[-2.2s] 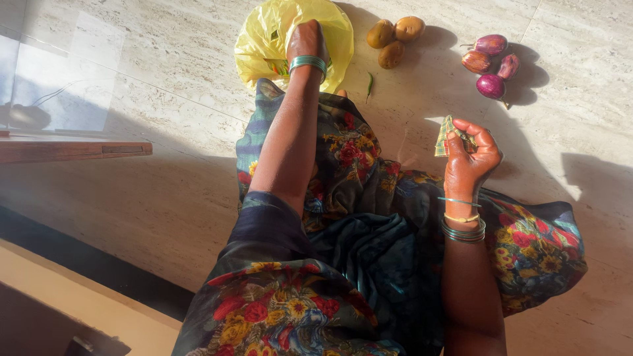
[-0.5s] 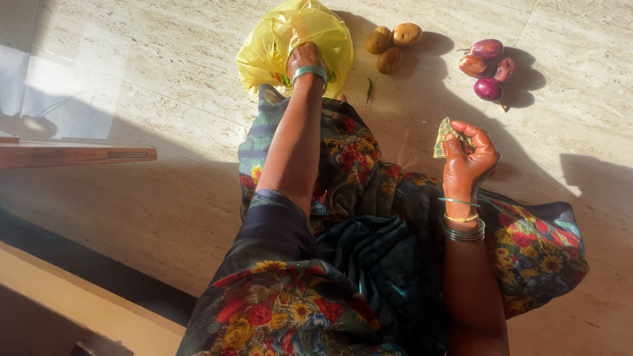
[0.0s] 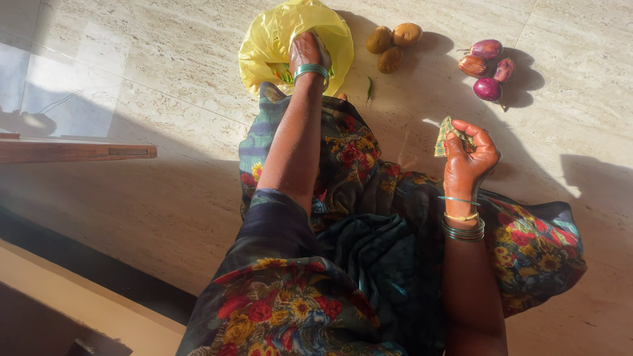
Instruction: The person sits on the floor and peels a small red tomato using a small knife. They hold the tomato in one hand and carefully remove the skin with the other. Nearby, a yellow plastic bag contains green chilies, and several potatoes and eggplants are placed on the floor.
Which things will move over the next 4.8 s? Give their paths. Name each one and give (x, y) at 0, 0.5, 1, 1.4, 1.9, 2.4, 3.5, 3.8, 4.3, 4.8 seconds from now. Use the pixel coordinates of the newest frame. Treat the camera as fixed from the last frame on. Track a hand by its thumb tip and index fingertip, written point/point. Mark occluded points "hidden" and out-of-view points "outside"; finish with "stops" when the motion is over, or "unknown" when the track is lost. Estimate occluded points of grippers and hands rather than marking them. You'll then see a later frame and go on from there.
left hand: (317, 44)/(313, 41) (314, 67)/(305, 59) (314, 82)/(305, 70) (318, 81)/(313, 65) (322, 58)/(324, 57) (310, 43)/(310, 36) (317, 69)/(304, 57) (334, 52)/(323, 54) (409, 98)/(415, 106) (412, 101)/(418, 107)

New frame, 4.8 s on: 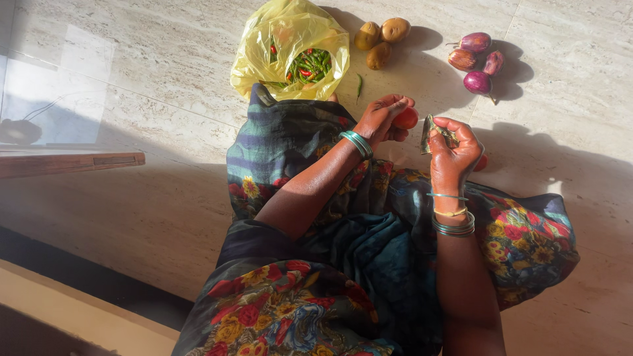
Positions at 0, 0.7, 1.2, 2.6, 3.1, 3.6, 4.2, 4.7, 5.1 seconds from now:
small red tomato: (405, 118) (424, 122) (423, 121) (427, 127) (425, 120) (428, 120) (425, 122) stops
small folded greenish cloth: (433, 133) (444, 133) (443, 131) (447, 132) (441, 127) (447, 127) (435, 128) stops
left hand: (404, 100)/(411, 105) (422, 128)/(425, 104) (423, 131)/(424, 108) (425, 137)/(430, 110) (425, 132)/(428, 104) (421, 131)/(427, 91) (425, 135)/(428, 92) stops
right hand: (432, 128)/(436, 119) (439, 127)/(445, 115) (439, 128)/(444, 114) (442, 125)/(445, 115) (436, 126)/(439, 114) (446, 123)/(449, 109) (430, 130)/(431, 119) (435, 130)/(438, 116) (436, 130)/(439, 117)

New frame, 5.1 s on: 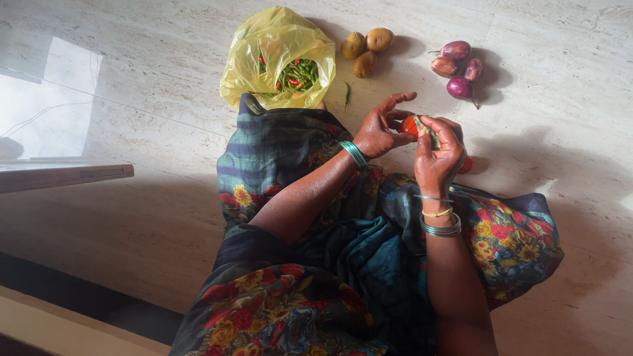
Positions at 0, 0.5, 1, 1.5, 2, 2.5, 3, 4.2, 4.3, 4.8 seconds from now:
left hand: (416, 139)/(413, 94) (414, 135)/(411, 92) (416, 136)/(411, 92) (416, 137)/(413, 90) (411, 128)/(409, 87) (413, 135)/(418, 108) (413, 131)/(415, 104) (414, 135)/(415, 94) stops
right hand: (422, 131)/(425, 119) (418, 132)/(420, 119) (425, 127)/(427, 115) (429, 124)/(430, 111) (431, 127)/(436, 114) (435, 124)/(438, 112) (422, 133)/(422, 120) (432, 121)/(436, 108) (432, 122)/(436, 109) (423, 132)/(426, 119)

